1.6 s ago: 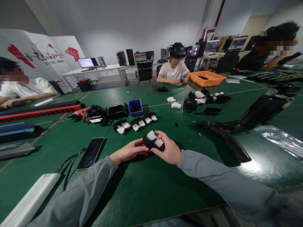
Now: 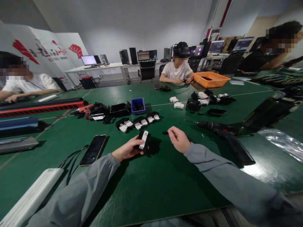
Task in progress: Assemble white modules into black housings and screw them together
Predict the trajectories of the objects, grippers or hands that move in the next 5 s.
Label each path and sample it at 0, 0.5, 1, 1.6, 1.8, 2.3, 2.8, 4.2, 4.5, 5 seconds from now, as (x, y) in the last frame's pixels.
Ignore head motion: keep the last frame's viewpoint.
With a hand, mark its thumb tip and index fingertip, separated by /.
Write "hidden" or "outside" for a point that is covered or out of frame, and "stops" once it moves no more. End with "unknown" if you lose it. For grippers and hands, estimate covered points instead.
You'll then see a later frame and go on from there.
black housing with white module: (144, 141) (147, 144) (147, 145) (147, 147) (143, 146) (141, 138) (143, 140) (144, 141) (144, 141) (146, 145)
small black clip: (166, 133) (152, 143) hidden hidden hidden hidden hidden hidden hidden hidden
left hand: (145, 142)/(147, 137) (151, 150)/(151, 136) (150, 153)/(150, 136) (150, 157)/(152, 138) (143, 145)/(150, 139) (140, 136)/(148, 134) (141, 137)/(148, 137) (143, 138)/(149, 136) (143, 138)/(148, 137) (149, 145)/(149, 139)
right hand: (168, 133)/(167, 136) (154, 143)/(154, 147) (152, 148)/(155, 152) (149, 150)/(152, 155) (156, 147)/(163, 152) (178, 128)/(175, 125) (177, 127)/(175, 128) (177, 123)/(179, 125) (174, 125)/(175, 126) (159, 139)/(160, 139)

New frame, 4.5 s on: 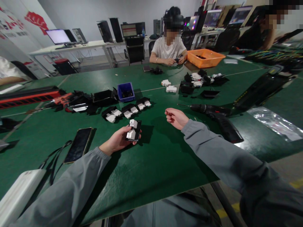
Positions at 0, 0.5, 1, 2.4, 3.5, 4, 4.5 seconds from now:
left hand: (132, 127)/(139, 125) (139, 134)/(139, 127) (140, 137)/(140, 128) (134, 138)/(136, 129) (136, 138)/(134, 129) stops
right hand: (166, 110)/(167, 111) (150, 127)/(151, 126) (141, 138)/(144, 136) (134, 121)/(134, 122) (128, 136)/(125, 132) (152, 124)/(151, 118) (215, 118)/(224, 118)

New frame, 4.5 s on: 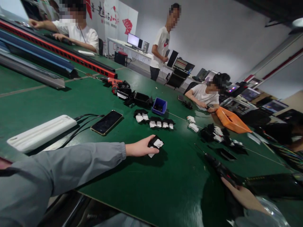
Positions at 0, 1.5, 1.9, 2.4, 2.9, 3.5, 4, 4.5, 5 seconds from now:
black housing with white module: (155, 145) (146, 129) (148, 132) (149, 132) (149, 133) (150, 134) (150, 136) (150, 135) (154, 156)
black cordless drill: (226, 180) (193, 166) (195, 167) (194, 168) (192, 168) (193, 169) (191, 168) (191, 166) (212, 161)
left hand: (160, 152)/(159, 141) (150, 134)/(148, 122) (153, 137)/(152, 125) (153, 138)/(152, 126) (153, 139)/(153, 126) (154, 139)/(153, 126) (154, 143)/(155, 128) (154, 141)/(154, 127) (153, 159)/(164, 148)
right hand: (225, 181)/(234, 188) (192, 171)/(183, 170) (193, 171)/(186, 173) (193, 171)/(185, 173) (192, 171)/(184, 171) (195, 173)/(186, 175) (194, 173)/(185, 176) (195, 171)/(187, 174) (217, 160)/(211, 154)

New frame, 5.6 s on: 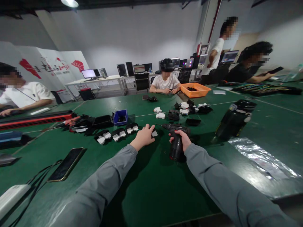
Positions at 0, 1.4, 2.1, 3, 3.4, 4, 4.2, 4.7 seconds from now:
black housing: hidden hidden (113, 137) (116, 155) (112, 160) stops
white module: hidden hidden hidden (122, 142) (126, 147) (127, 153) (126, 155) (125, 160)
left hand: (153, 139)/(155, 126) (126, 179)/(128, 176) (127, 204)/(128, 198) (115, 159)/(116, 150) (114, 165)/(114, 151) (114, 168)/(112, 145) (114, 167)/(114, 147) (111, 161)/(115, 149)

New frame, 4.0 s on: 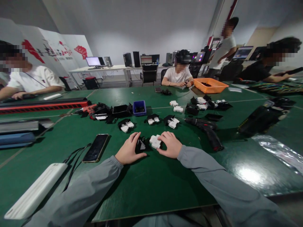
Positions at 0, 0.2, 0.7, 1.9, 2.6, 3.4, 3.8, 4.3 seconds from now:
white module: (155, 142) (155, 143) (153, 149) stops
black housing with white module: (153, 120) (153, 120) (151, 119) (170, 134) (176, 129) stops
left hand: (146, 155)/(142, 133) (145, 154)/(143, 136) (143, 148)/(144, 137) (143, 148)/(144, 138) (142, 146)/(142, 138) (141, 144)/(141, 137) stops
right hand: (158, 149)/(157, 139) (157, 150)/(156, 138) (149, 124)/(149, 117) (169, 139)/(167, 130) (156, 134)/(153, 130) (151, 130)/(152, 124) (144, 125)/(146, 118) (143, 131)/(142, 124)

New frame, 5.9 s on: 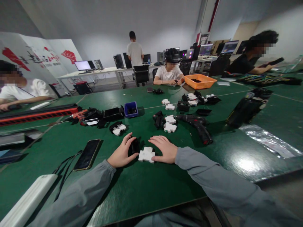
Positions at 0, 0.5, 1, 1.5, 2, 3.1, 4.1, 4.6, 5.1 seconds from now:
black housing: (134, 148) (133, 145) (133, 146) (131, 148) (136, 152) (138, 154) (135, 147) (137, 149) (139, 150)
white module: (147, 154) (153, 150) (152, 150) (149, 150) (149, 152) (138, 155) (133, 147) (137, 148) (138, 147)
left hand: (137, 153)/(137, 138) (137, 152)/(132, 133) (136, 153)/(133, 134) (135, 156)/(133, 134) (139, 160)/(139, 138) (139, 157)/(141, 141) (132, 146)/(138, 141) (140, 154)/(140, 139) (143, 157)/(141, 139)
right hand: (151, 158)/(148, 141) (157, 151)/(148, 143) (152, 159)/(150, 140) (155, 159)/(147, 139) (153, 160)/(145, 143) (149, 157)/(145, 144) (155, 143)/(151, 140) (151, 146)/(152, 149) (148, 148)/(149, 152)

